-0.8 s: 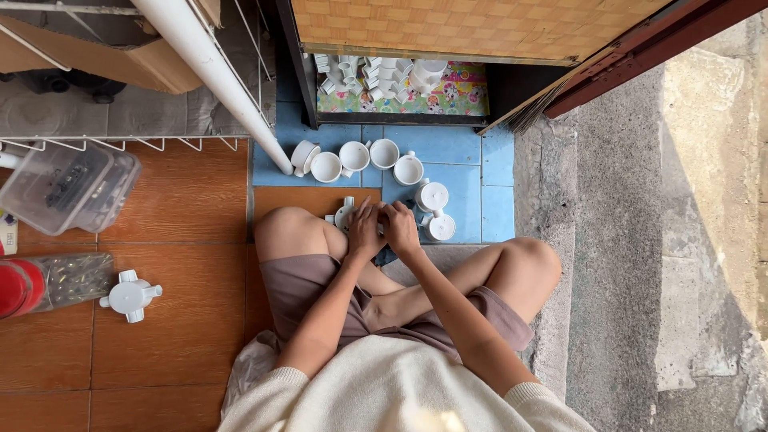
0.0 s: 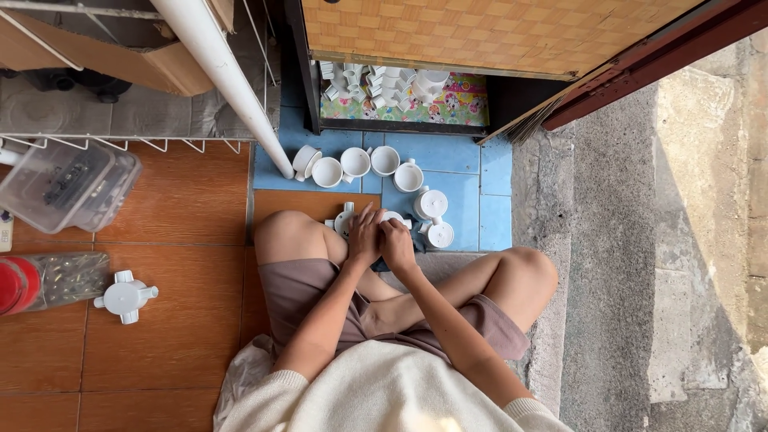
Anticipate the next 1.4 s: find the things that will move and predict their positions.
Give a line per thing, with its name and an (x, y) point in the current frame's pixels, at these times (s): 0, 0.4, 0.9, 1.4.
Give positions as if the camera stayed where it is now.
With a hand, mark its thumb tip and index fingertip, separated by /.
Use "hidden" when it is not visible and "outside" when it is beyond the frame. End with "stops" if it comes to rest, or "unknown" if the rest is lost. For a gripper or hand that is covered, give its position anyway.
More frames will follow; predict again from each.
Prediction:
right hand: (380, 232)/(380, 231) (397, 218)/(400, 217) (384, 221)/(385, 222) (406, 218)/(409, 214)

